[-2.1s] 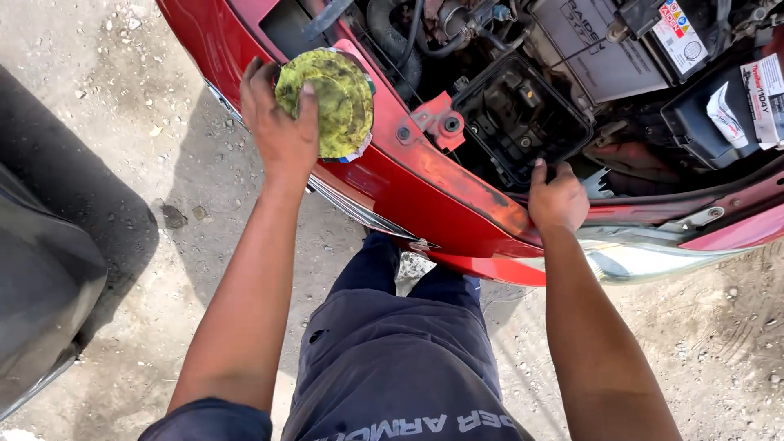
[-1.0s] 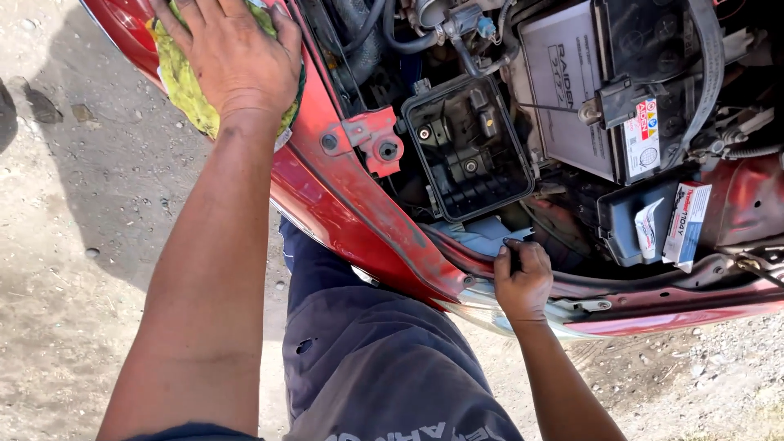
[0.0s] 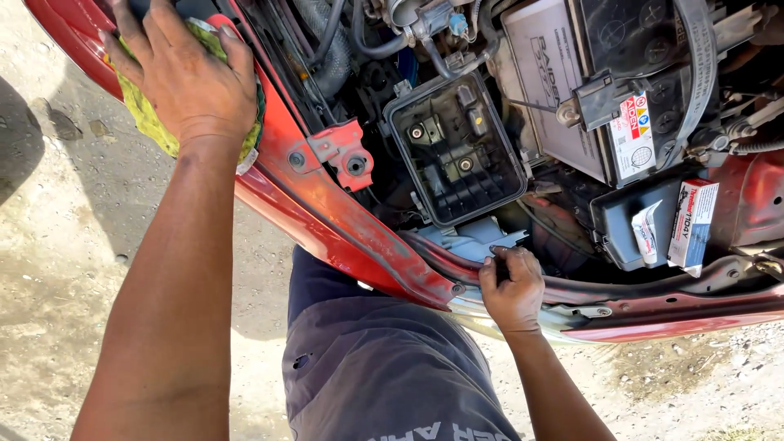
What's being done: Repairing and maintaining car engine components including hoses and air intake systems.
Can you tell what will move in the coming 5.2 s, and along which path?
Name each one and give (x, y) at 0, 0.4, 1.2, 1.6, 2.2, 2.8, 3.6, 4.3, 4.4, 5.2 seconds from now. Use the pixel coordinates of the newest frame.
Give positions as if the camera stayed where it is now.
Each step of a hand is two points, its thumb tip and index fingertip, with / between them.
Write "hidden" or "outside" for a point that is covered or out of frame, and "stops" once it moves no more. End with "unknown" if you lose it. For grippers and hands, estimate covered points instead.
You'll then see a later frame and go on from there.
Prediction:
curved black air intake duct: hidden hidden outside outside outside (436, 181) (403, 129) (405, 130) (402, 129) (413, 142)
left hand: (228, 31)/(171, 2) (239, 20)/outside (248, 15)/outside (251, 23)/outside (252, 22)/outside (252, 23)/outside (251, 20)/outside (249, 21)/outside (248, 20)/outside (254, 23)/outside
right hand: (492, 258)/(495, 253) (492, 259)/(495, 251) (523, 207)/(531, 193) outside outside (468, 263)/(499, 217) (436, 168)/(412, 126) (427, 170)/(413, 119) (424, 169)/(416, 117) (457, 163)/(423, 122)

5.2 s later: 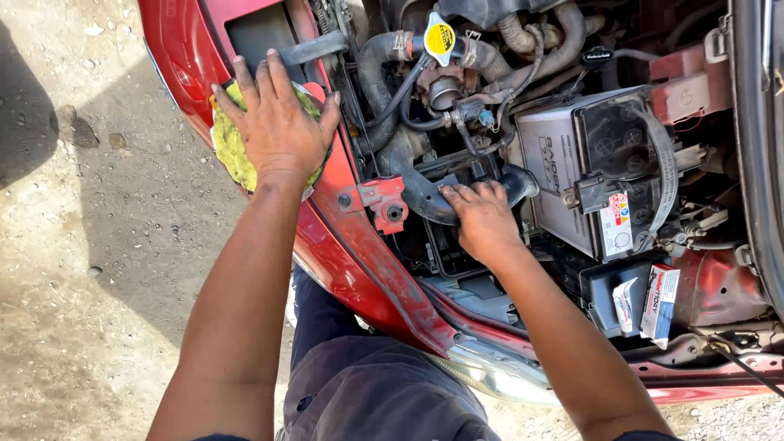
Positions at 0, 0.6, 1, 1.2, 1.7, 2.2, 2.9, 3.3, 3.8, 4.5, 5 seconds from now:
curved black air intake duct: (436, 202) (441, 186) (437, 176) (441, 171) (441, 166) (432, 149) (436, 151) (428, 146) (407, 158) stops
right hand: (468, 225)/(445, 187) (462, 211)/(440, 176) (464, 186)/(446, 163) (476, 193)/(453, 156) (452, 191)/(449, 155) (425, 166)/(442, 139) (432, 163)/(446, 130) (421, 163)/(440, 125) (404, 186)/(411, 135) (402, 184)/(419, 158) (399, 142)/(402, 137)

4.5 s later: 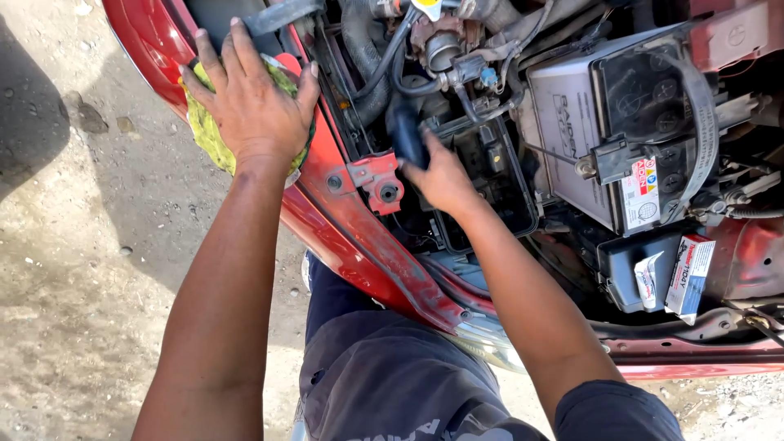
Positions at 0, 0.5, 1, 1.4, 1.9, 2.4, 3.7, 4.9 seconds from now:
right hand: (400, 163)/(419, 131) (395, 115)/(400, 108) (393, 95)/(404, 72) (395, 102)/(404, 87) (400, 132)/(417, 102) (437, 136)/(438, 128) (399, 187)/(407, 132) (393, 184)/(415, 127)

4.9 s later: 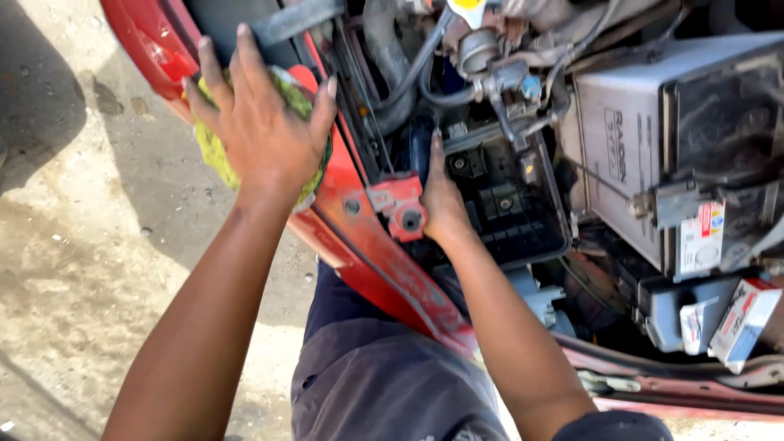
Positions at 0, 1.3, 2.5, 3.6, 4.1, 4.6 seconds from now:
curved black air intake duct: (420, 147) (420, 184) (421, 149) (418, 168) (418, 160) (419, 157)
left hand: (332, 76)/(243, 26) (334, 118)/(241, 57) (335, 88)/(247, 34) (294, 97)/(248, 120) (332, 96)/(259, 41) (337, 95)/(257, 41)
right hand: (414, 197)/(441, 134) (404, 197)/(440, 173) (409, 157)/(436, 127) (408, 223)/(440, 190) (410, 209)/(436, 181) (408, 208)/(434, 179)

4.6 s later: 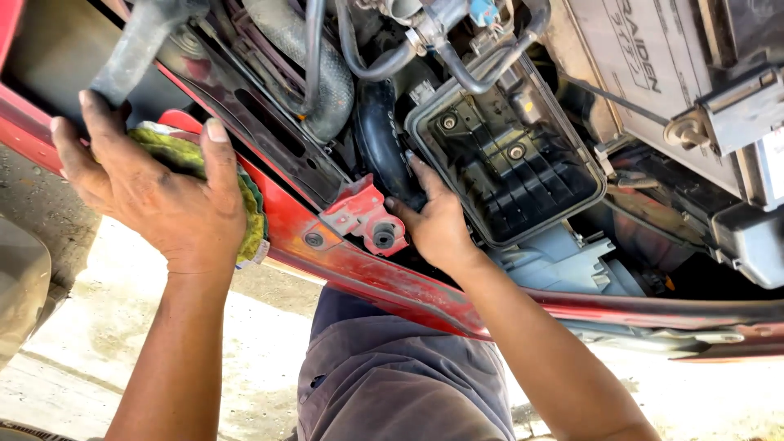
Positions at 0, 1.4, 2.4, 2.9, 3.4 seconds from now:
right hand: (388, 204)/(411, 158) (373, 195)/(398, 149) (372, 197)/(396, 147) (378, 200)/(399, 150) (376, 194)/(399, 157)

